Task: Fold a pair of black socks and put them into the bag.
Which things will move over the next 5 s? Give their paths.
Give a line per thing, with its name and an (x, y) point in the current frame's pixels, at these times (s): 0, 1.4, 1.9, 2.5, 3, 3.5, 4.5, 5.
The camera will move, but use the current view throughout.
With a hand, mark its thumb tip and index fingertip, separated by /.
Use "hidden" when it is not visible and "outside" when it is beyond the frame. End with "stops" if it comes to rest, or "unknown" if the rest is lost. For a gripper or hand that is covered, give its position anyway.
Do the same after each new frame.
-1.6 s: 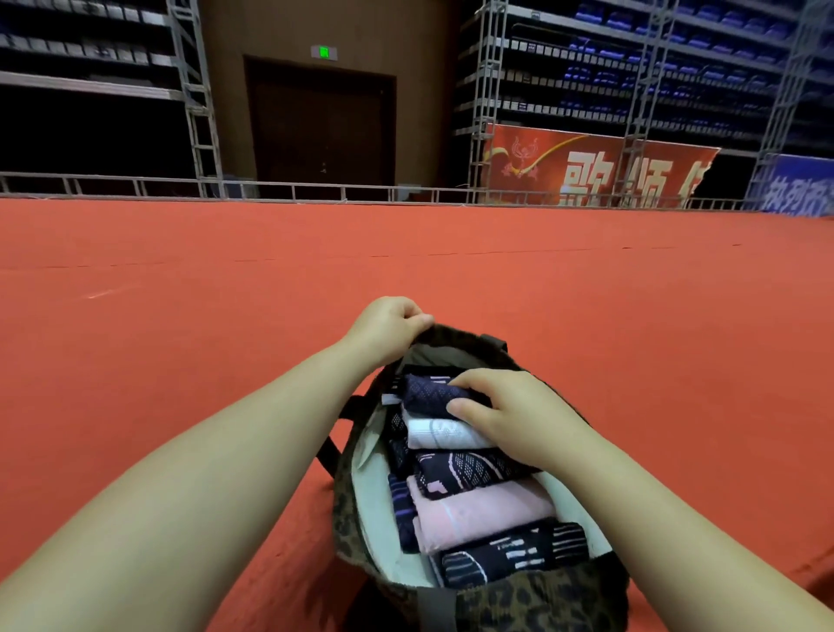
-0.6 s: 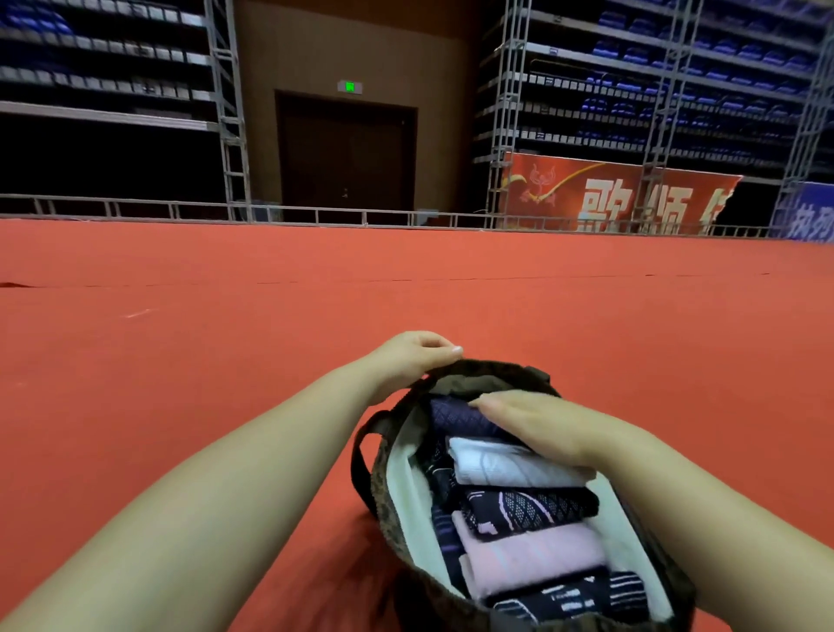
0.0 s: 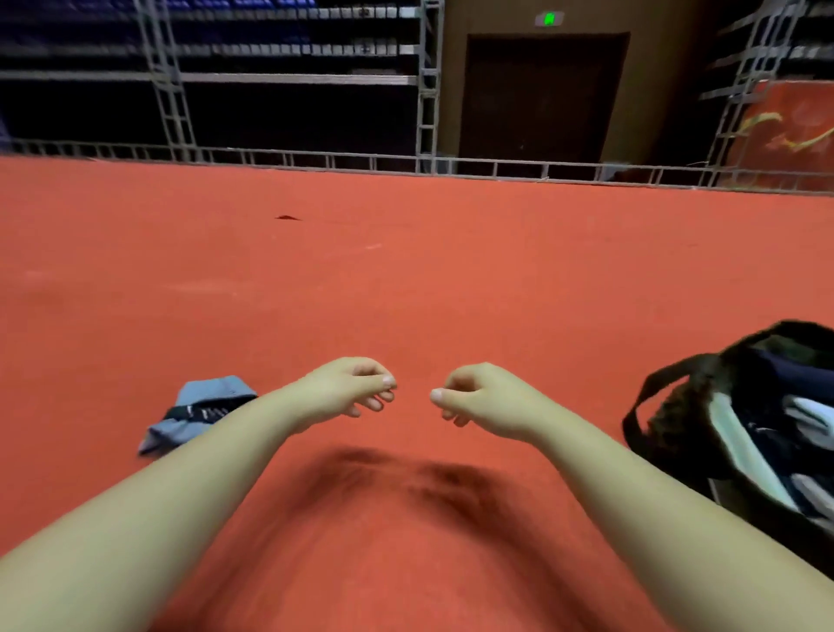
black socks with white pattern and grey lining: (199, 413) (465, 397) (494, 426) (514, 433) (507, 421) (518, 393) (501, 394) (507, 410)
left hand: (396, 380)/(396, 390) (440, 359)/(450, 379) (474, 382)/(501, 396) (486, 394)/(501, 419) (489, 403)/(497, 408) (431, 355)/(423, 367) (432, 359)/(450, 365) (440, 360)/(457, 387)
right hand: (429, 393)/(442, 413) (481, 402)/(483, 413) unknown

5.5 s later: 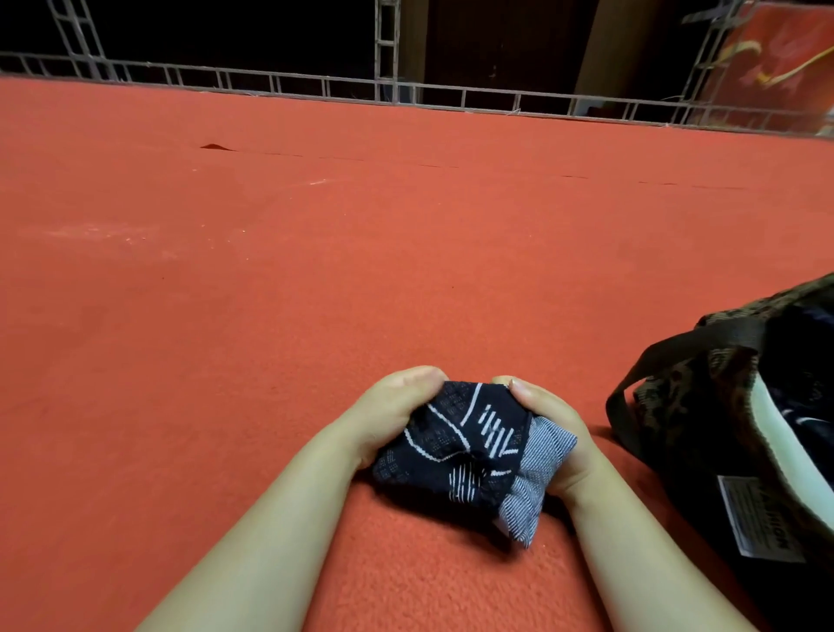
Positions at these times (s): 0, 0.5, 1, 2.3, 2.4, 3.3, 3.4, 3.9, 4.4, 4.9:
black socks with white pattern and grey lining: (472, 451) (481, 404) (457, 399) (479, 424) (476, 426) (462, 451) (457, 452) (473, 421) (443, 425) (435, 419)
left hand: (452, 376)/(452, 396) (358, 312)/(364, 333) (506, 429)/(475, 423) (485, 393)/(468, 377) (484, 396)/(466, 378) (423, 338)/(423, 367) (406, 323)/(417, 360) (373, 306)/(388, 325) (359, 329)/(360, 328) (347, 333)/(360, 334)
right hand: (507, 395)/(497, 405) (531, 356)/(476, 373) (490, 364)/(489, 379) (502, 351)/(465, 379) (506, 348)/(456, 377) (479, 431)/(442, 409) (484, 445)/(446, 425) (502, 365)/(472, 394) (507, 421)/(502, 408) (504, 391)/(503, 399)

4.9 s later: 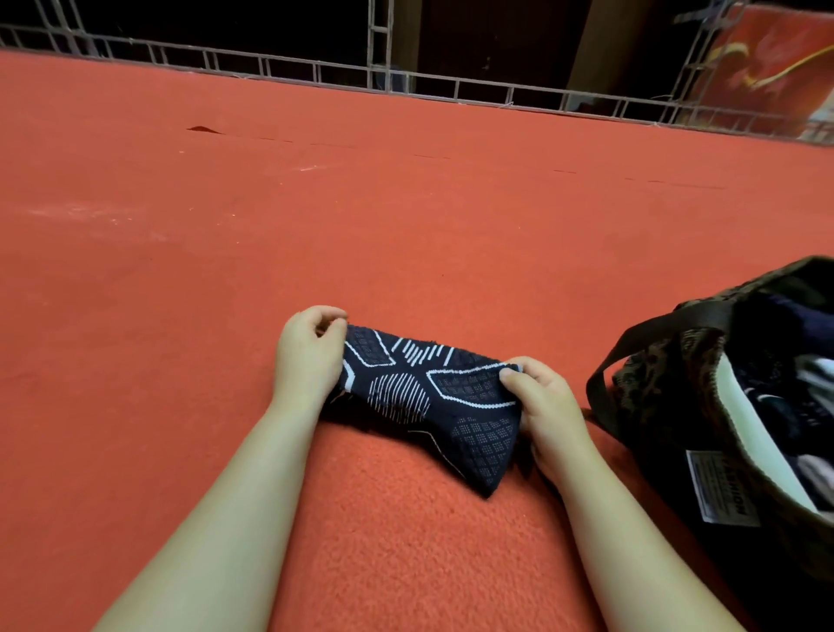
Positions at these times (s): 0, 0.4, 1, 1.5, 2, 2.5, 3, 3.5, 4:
black socks with white pattern and grey lining: (424, 397) (420, 411) (412, 361) (455, 445) (566, 498) (482, 603) (565, 351) (441, 348) (516, 475)
left hand: (339, 315)/(352, 316) (450, 362)/(442, 372) (407, 291)/(393, 322) (426, 285)/(428, 237) (516, 286)/(522, 286) (439, 324)/(415, 304) (431, 255)/(447, 244) (407, 157)/(394, 177) (442, 465)/(430, 442)
right hand: (490, 371)/(489, 378) (474, 370)/(476, 371) (466, 390)/(480, 343) (497, 287)/(523, 277) (546, 275)/(566, 295) (637, 343)/(702, 348) (513, 231)/(559, 237) (522, 228)/(570, 227) (556, 410)/(601, 445)

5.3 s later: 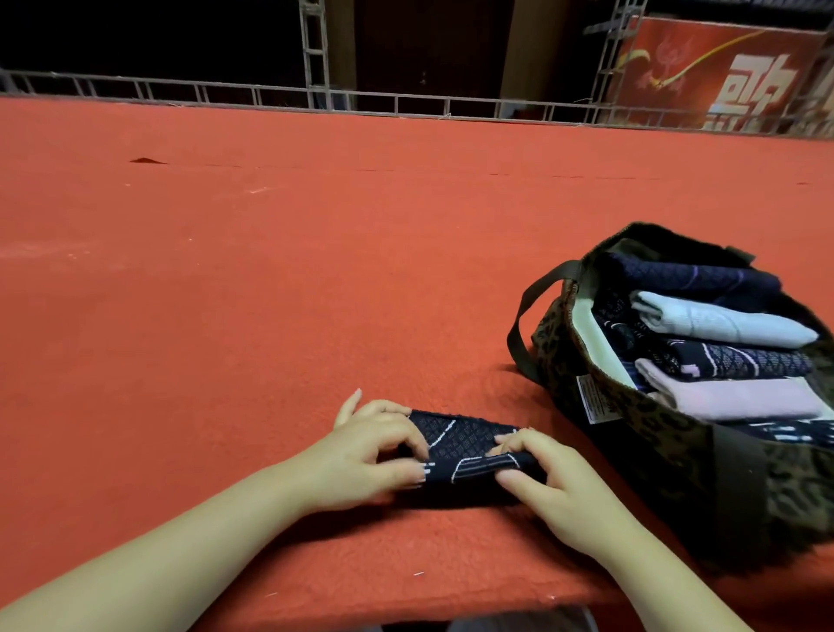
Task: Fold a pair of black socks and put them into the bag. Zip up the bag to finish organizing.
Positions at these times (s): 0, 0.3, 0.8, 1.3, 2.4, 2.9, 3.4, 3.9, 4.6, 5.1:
leopard-print zip bag: (697, 391) (697, 391) (697, 391) (697, 391) (697, 391) outside outside outside outside outside
black socks with white pattern and grey lining: (463, 456) (471, 453) (466, 463) (714, 348) outside outside outside outside hidden hidden
left hand: (422, 470)/(432, 454) (436, 432)/(423, 438) (441, 462)/(428, 447) (645, 336)/(624, 322) outside outside outside outside outside outside
right hand: (496, 476)/(492, 467) (507, 435)/(519, 452) (497, 433)/(510, 457) (792, 354)/(818, 321) outside/(816, 477) outside outside outside outside outside

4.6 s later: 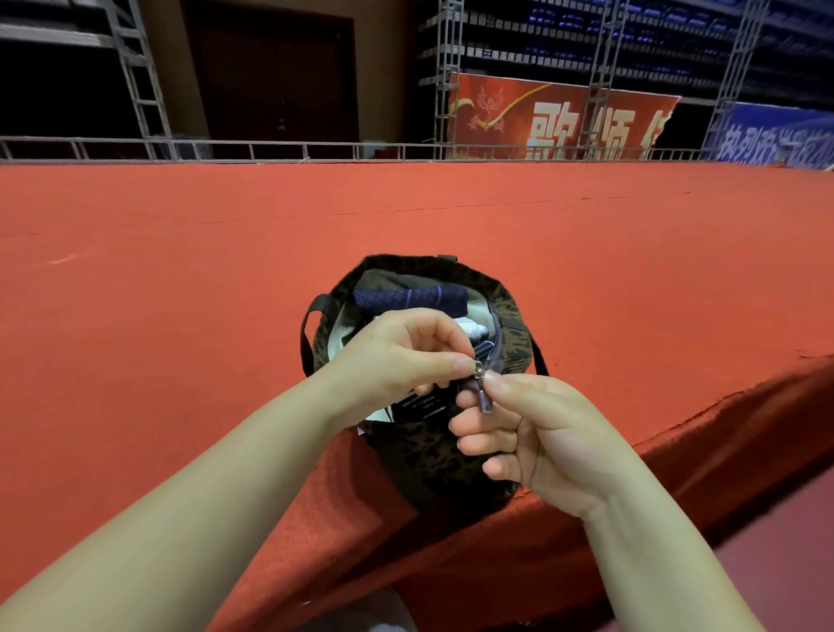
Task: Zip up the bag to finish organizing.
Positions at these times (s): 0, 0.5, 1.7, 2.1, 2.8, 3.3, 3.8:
leopard-print zip bag: (430, 391) (435, 377) (421, 377) (421, 376) (424, 378) (434, 375) (433, 360)
left hand: (473, 367)/(470, 360) (472, 300)/(477, 303) (431, 286)/(419, 297) (423, 300)/(444, 292) (411, 269)/(423, 258) (418, 262)/(426, 246) (397, 232)/(405, 222)
right hand: (480, 380)/(454, 406) (512, 355)/(509, 375) (493, 263)/(502, 345) (444, 324)/(475, 333) (429, 307)/(459, 312) (429, 323)/(431, 333) (404, 271)/(408, 283)

